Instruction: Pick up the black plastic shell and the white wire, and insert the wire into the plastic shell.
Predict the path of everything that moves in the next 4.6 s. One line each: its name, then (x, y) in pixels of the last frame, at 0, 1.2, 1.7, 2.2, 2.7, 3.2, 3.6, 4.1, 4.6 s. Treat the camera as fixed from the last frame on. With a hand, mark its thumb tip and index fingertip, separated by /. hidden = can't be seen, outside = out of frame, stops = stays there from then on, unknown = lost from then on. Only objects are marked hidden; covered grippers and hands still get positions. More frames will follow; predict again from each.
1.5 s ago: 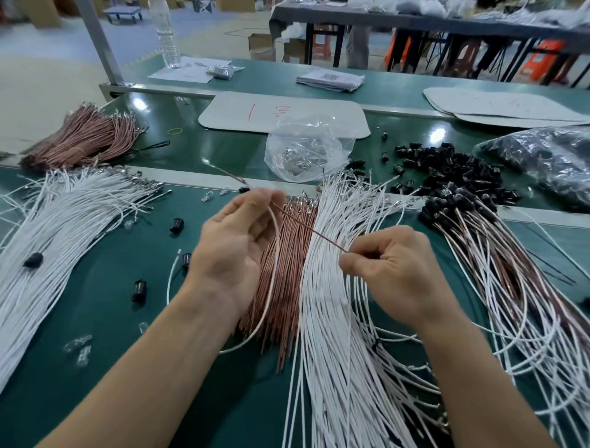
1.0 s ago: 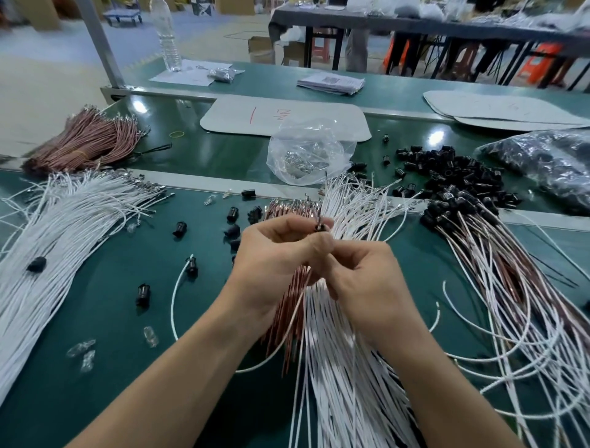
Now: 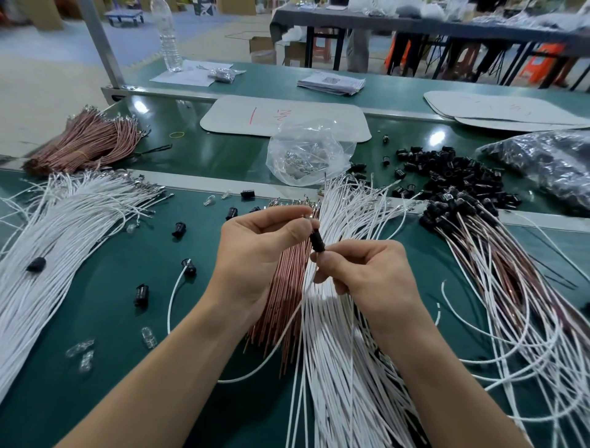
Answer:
black plastic shell: (317, 241) (310, 241) (307, 262) (306, 263) (302, 263) (321, 273) (326, 279) stops
white wire: (242, 379) (229, 375) (229, 386) (231, 388) (230, 388) (236, 384) (234, 389) stops
brown wire: hidden hidden (355, 287) (345, 286) (326, 283) (362, 310) (357, 316) (376, 329) (386, 332)
small clear plastic insert: (209, 200) (209, 200) (209, 200) (209, 200) (261, 213) (334, 233) (328, 240) (334, 247) (340, 250)
left hand: (313, 224)/(313, 210) (308, 226)/(310, 222) (307, 245)/(310, 237) (304, 241)/(306, 238) (301, 246)/(304, 240) (326, 252)/(331, 242) (336, 256)/(331, 236) (331, 255)/(323, 248) (338, 257)/(340, 243)
right hand: (316, 254)/(313, 259) (313, 255)/(305, 272) (281, 192)/(270, 188) (238, 211)/(230, 207) (219, 190)/(215, 196) (333, 238)/(333, 228) (328, 244)/(330, 232) (333, 248)/(334, 236) (337, 254)/(340, 245)

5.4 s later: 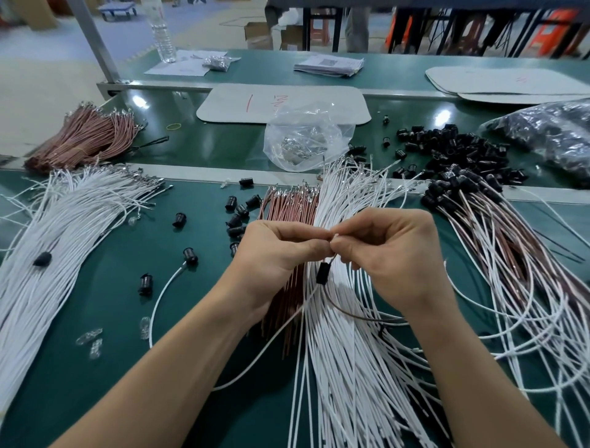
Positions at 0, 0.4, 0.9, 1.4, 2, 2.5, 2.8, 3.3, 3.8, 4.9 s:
black plastic shell: (323, 272) (323, 267) (321, 277) (324, 274) (321, 263) (322, 261) (322, 274) (320, 293) (320, 287) (314, 274)
white wire: (229, 383) (233, 380) (232, 389) (231, 385) (235, 378) (231, 385) (228, 396) (218, 410) (220, 404) (220, 388)
brown wire: (387, 322) (384, 322) (382, 323) (384, 325) (378, 316) (372, 306) (382, 315) (383, 325) (383, 327) (378, 319)
small clear plastic insert: (334, 236) (332, 233) (331, 242) (329, 230) (328, 235) (326, 234) (329, 246) (331, 261) (332, 255) (334, 248)
left hand: (336, 249)/(335, 234) (331, 240)/(332, 235) (331, 251)/(335, 238) (329, 242)/(332, 243) (326, 235)/(327, 234) (324, 236)/(328, 240) (327, 256)/(331, 259) (325, 277)/(332, 273) (326, 272)/(333, 270) (329, 252)/(333, 244)
right hand: (328, 242)/(330, 231) (329, 237)/(334, 228) (331, 246)/(331, 238) (331, 238)/(325, 221) (320, 243)/(323, 241) (325, 238)/(325, 230) (325, 255)/(333, 249) (326, 285)/(332, 265) (331, 274)/(329, 251) (329, 255)/(329, 237)

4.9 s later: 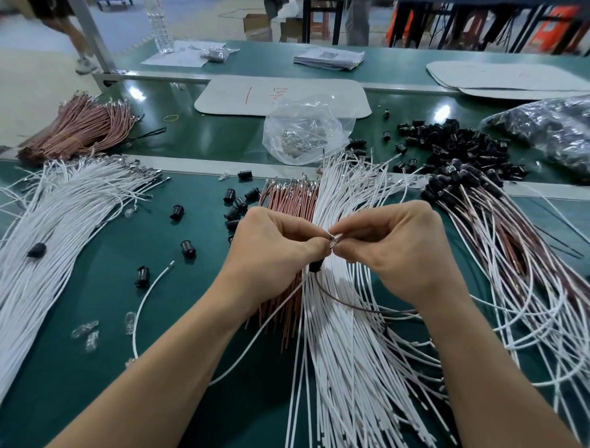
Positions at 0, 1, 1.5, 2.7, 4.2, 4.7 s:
black plastic shell: (315, 265) (314, 259) (312, 267) (332, 224) (328, 231) (332, 231)
white wire: (219, 379) (214, 379) (209, 385) (210, 344) (187, 295) (186, 290)
small clear plastic insert: (336, 239) (332, 229) (330, 234) (367, 208) (344, 226) (345, 226)
left hand: (330, 243)/(335, 235) (324, 240)/(327, 236) (324, 247)/(328, 241) (318, 253)/(320, 241) (326, 236)/(338, 230) (338, 245)/(335, 242)
right hand: (331, 247)/(330, 229) (325, 245)/(333, 227) (326, 255)/(326, 237) (348, 222)/(353, 208) (331, 241)/(332, 225) (348, 216)/(329, 226)

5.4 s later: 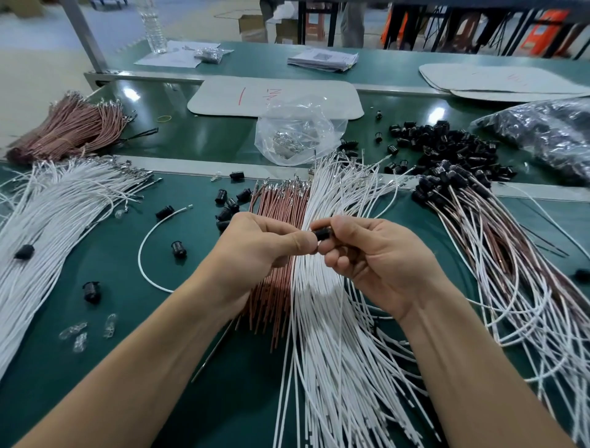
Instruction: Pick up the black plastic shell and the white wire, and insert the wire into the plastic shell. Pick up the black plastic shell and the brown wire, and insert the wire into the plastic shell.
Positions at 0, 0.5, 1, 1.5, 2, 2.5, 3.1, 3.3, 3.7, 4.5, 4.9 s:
black plastic shell: (323, 234) (327, 217) hidden hidden hidden hidden hidden hidden hidden hidden hidden
white wire: (175, 293) (200, 281) (418, 248) hidden hidden hidden hidden hidden hidden hidden hidden
white wire: hidden hidden hidden hidden hidden (399, 154) (411, 211) (414, 181) (418, 187) (404, 195) (419, 191)
black plastic shell: hidden hidden hidden hidden hidden hidden hidden hidden (232, 226) (237, 221) (278, 214)
left hand: (316, 241)/(313, 249) (318, 219)/(318, 233) (352, 251)/(361, 270) (324, 242)/(327, 225) (325, 245)/(329, 222) (326, 229)/(343, 235) (291, 209)/(295, 214) (235, 215)/(263, 200) (253, 236)/(252, 208) (252, 220)/(243, 210) (291, 222)/(287, 203)
right hand: (331, 219)/(313, 229) (317, 225)/(312, 214) (549, 140)/(557, 141) (455, 191)/(460, 155) (331, 251)/(345, 262) (425, 139)/(408, 142) (324, 202)/(318, 208) (348, 189)/(339, 208) (353, 193)/(342, 215) (339, 207)/(326, 209) (352, 191)/(339, 195)

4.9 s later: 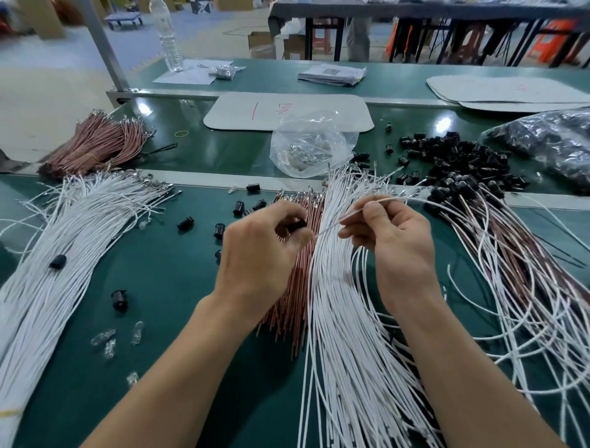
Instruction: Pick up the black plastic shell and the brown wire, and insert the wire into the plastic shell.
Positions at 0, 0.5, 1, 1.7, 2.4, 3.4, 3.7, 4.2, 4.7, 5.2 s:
white wire: (433, 203) (441, 205) (442, 207) (443, 217) (438, 220) (373, 201) (310, 202) (253, 222) (210, 204) (202, 203)
black plastic shell: (296, 225) (312, 235) (313, 236) (315, 235) (313, 236) (394, 195) (407, 201) (402, 205) (312, 208) (257, 194)
left hand: (308, 233)/(305, 215) (320, 234)/(324, 218) (322, 238)/(323, 220) (325, 242)/(325, 222) (327, 239)/(324, 221) (238, 211)/(245, 193) (175, 209)/(181, 184) (185, 197)/(165, 141) (314, 220)/(317, 207) (271, 207)/(274, 196)
right hand: (367, 203)/(355, 208) (368, 201)/(357, 205) (374, 200)/(363, 204) (351, 216)/(356, 215) (349, 218)/(357, 217) (399, 192)/(396, 191) (413, 196)/(403, 194) (408, 199)/(401, 202) (326, 219)/(320, 225) (299, 257)/(304, 269)

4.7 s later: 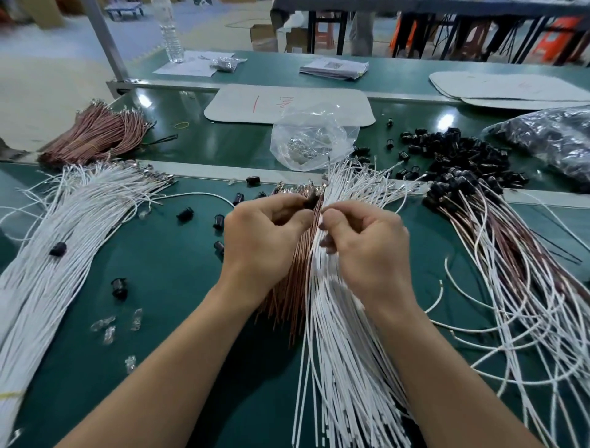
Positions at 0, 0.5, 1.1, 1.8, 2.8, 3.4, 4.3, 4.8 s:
white wire: (210, 194) (202, 193) (198, 197) (213, 202) stops
black plastic shell: (312, 200) (257, 185) (284, 185) (310, 215) (318, 224) (312, 221) (310, 222) (311, 215)
brown wire: hidden hidden hidden (417, 183) (427, 173) (419, 186) (421, 196) (423, 197)
left hand: (313, 212)/(316, 199) (271, 199)/(274, 187) (281, 189)/(287, 198) (307, 228)/(313, 213) (322, 237)/(326, 219) (320, 234)/(318, 211) (320, 233)/(321, 210) (319, 222)/(314, 203)
right hand: (325, 211)/(319, 217) (297, 249)/(302, 261) (314, 252)/(314, 267) (392, 191)/(399, 188) (379, 189)/(382, 188) (361, 199)/(367, 198) (358, 207)/(361, 206) (365, 210)/(369, 207)

